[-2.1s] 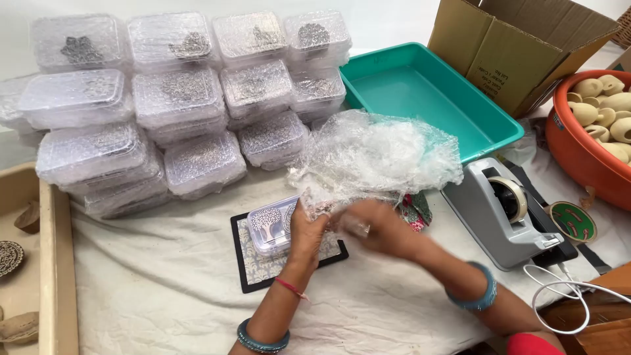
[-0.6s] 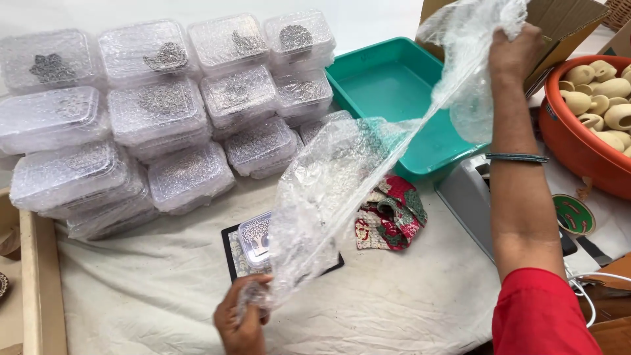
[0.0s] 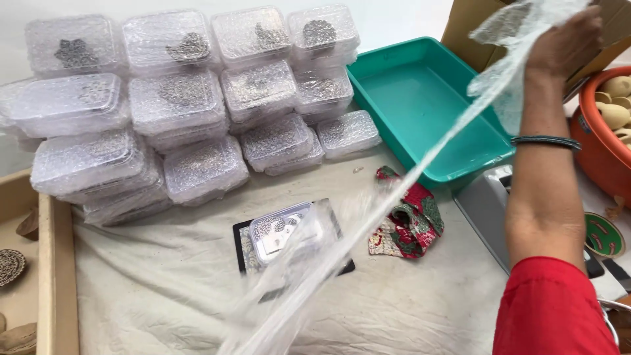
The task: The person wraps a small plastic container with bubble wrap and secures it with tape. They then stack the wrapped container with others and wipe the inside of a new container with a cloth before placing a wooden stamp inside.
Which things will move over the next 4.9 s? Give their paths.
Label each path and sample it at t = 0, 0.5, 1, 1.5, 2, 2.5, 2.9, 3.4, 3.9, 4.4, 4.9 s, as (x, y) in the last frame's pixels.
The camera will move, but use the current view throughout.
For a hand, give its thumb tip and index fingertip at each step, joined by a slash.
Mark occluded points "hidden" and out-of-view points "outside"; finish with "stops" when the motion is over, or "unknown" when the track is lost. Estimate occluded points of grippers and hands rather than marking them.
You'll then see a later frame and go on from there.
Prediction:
bubble wrap sheet: (301, 281) (289, 282) (256, 284) (293, 244) (298, 229) (288, 242) (288, 241) (293, 244) (296, 246) (296, 255) (295, 252)
crumpled bunch of bubble wrap: (523, 49) (435, 133) stops
right hand: (565, 31)/(601, 13) (413, 135)/(418, 109) (290, 258)/(274, 214) (348, 152)/(347, 162) (354, 144)/(353, 132) (297, 235)/(281, 224) (296, 232)/(280, 220) (299, 230)/(283, 220) (300, 231)/(284, 219) (301, 230)/(283, 219) (309, 209)/(299, 188)

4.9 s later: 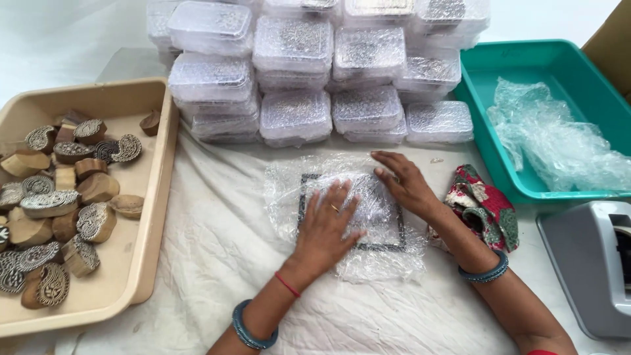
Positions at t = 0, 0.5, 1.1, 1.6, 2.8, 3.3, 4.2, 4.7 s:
bubble wrap sheet: (347, 213) (350, 208) (350, 204) (351, 194) (353, 200) (352, 198) (347, 201) (347, 201)
left hand: (360, 226)/(351, 191) (366, 239)/(364, 201) (364, 237)/(358, 199) (296, 185)/(287, 165) (282, 164)/(307, 169) (272, 198)/(268, 190) (352, 224)/(354, 201) (351, 223)/(354, 200)
right hand: (372, 178)/(368, 156) (324, 161)/(327, 150) (346, 183)/(337, 170) (376, 167)/(367, 156) (409, 169)/(389, 188) (429, 160)/(442, 136) (363, 147)/(362, 136) (364, 159)/(361, 144)

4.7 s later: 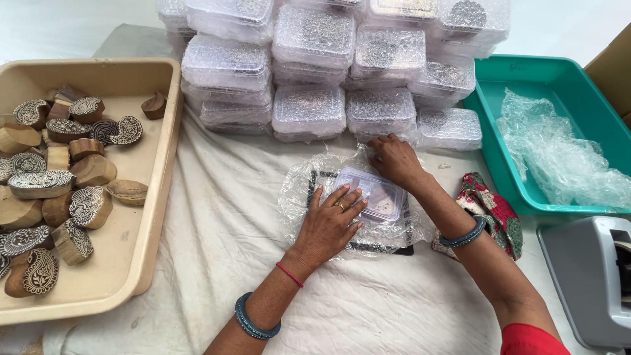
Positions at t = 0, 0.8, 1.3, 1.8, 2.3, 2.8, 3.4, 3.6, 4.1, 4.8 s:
left hand: (360, 225)/(364, 202) (349, 207)/(370, 182) (357, 217)/(363, 195) (357, 213)/(361, 194) (363, 203)/(359, 197) (357, 216)/(356, 185) (348, 198)/(350, 186) (371, 213)/(368, 185) stops
right hand: (372, 160)/(370, 145) (373, 214)/(369, 203) (437, 214)/(442, 195) (421, 236)/(420, 223) (368, 253)/(358, 237) (376, 189)/(376, 182) (373, 186)/(372, 175) (377, 183)/(375, 173) (396, 214)/(398, 184) (425, 216)/(423, 203)

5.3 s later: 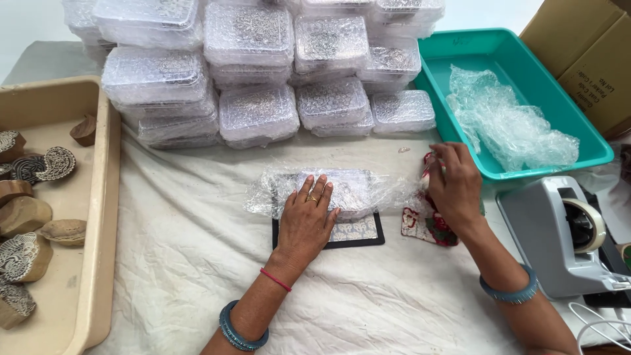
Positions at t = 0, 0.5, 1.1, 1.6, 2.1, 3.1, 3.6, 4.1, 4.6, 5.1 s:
left hand: (337, 210)/(329, 186) (339, 209)/(331, 185) (340, 209)/(331, 184) (337, 210)/(328, 181) (285, 184)/(282, 166) (275, 199)/(283, 190) (278, 190)/(265, 180) (294, 174)/(289, 169) (311, 170)/(303, 165) (291, 174)/(290, 169)
right hand: (428, 162)/(427, 151) (379, 183)/(379, 163) (383, 169)/(376, 159) (337, 195)/(332, 163) (316, 210)/(309, 179) (311, 193)/(297, 180) (309, 193)/(300, 184) (310, 187)/(306, 164) (326, 184)/(311, 162) (339, 181)/(329, 176)

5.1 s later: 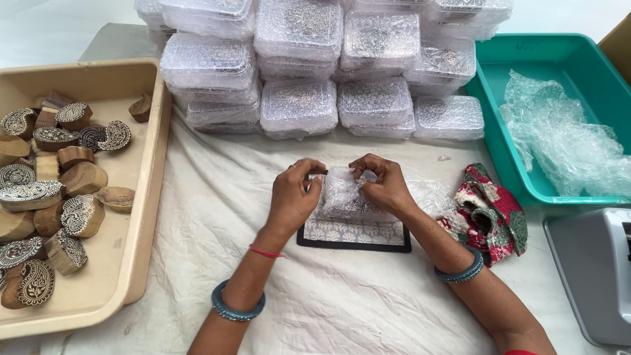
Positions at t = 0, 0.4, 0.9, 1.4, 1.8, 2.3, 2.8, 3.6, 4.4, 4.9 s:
left hand: (321, 174)/(321, 169) (346, 209)/(343, 183) (353, 201)/(348, 194) (350, 196)/(353, 171) (351, 200)/(355, 172) (356, 201)/(364, 181) (352, 202)/(379, 185) (356, 201)/(382, 191) (354, 201)/(381, 191) (351, 202)/(381, 193)
right hand: (369, 187)/(360, 180) (373, 188)/(361, 181) (370, 186)/(360, 181) (381, 182)/(362, 180) (362, 228)/(358, 192) (409, 191)/(406, 183) (391, 202)/(386, 189) (405, 197)/(406, 186) (413, 197)/(425, 188) (393, 188)/(399, 184)

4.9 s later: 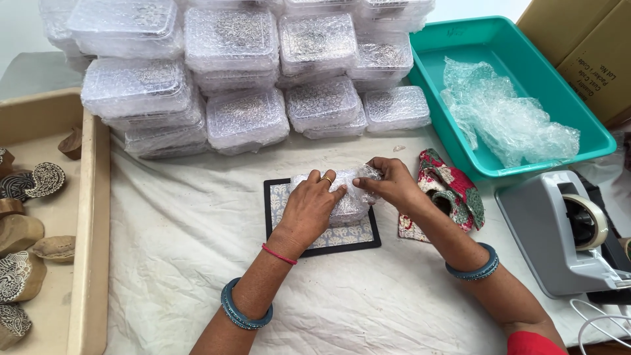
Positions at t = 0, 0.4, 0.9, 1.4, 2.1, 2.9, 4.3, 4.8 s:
left hand: (317, 203)/(344, 189) (318, 204)/(332, 186) (316, 204)/(331, 164) (335, 209)/(332, 190) (330, 207)/(329, 198) (330, 207)/(326, 202) (317, 213)/(317, 191) (348, 221)/(335, 186)
right hand: (355, 182)/(361, 177) (364, 179)/(354, 180) (344, 198)/(341, 188) (339, 199)/(330, 182) (342, 200)/(339, 173) (347, 182)/(348, 182) (342, 210)/(335, 187) (340, 208)/(333, 190)

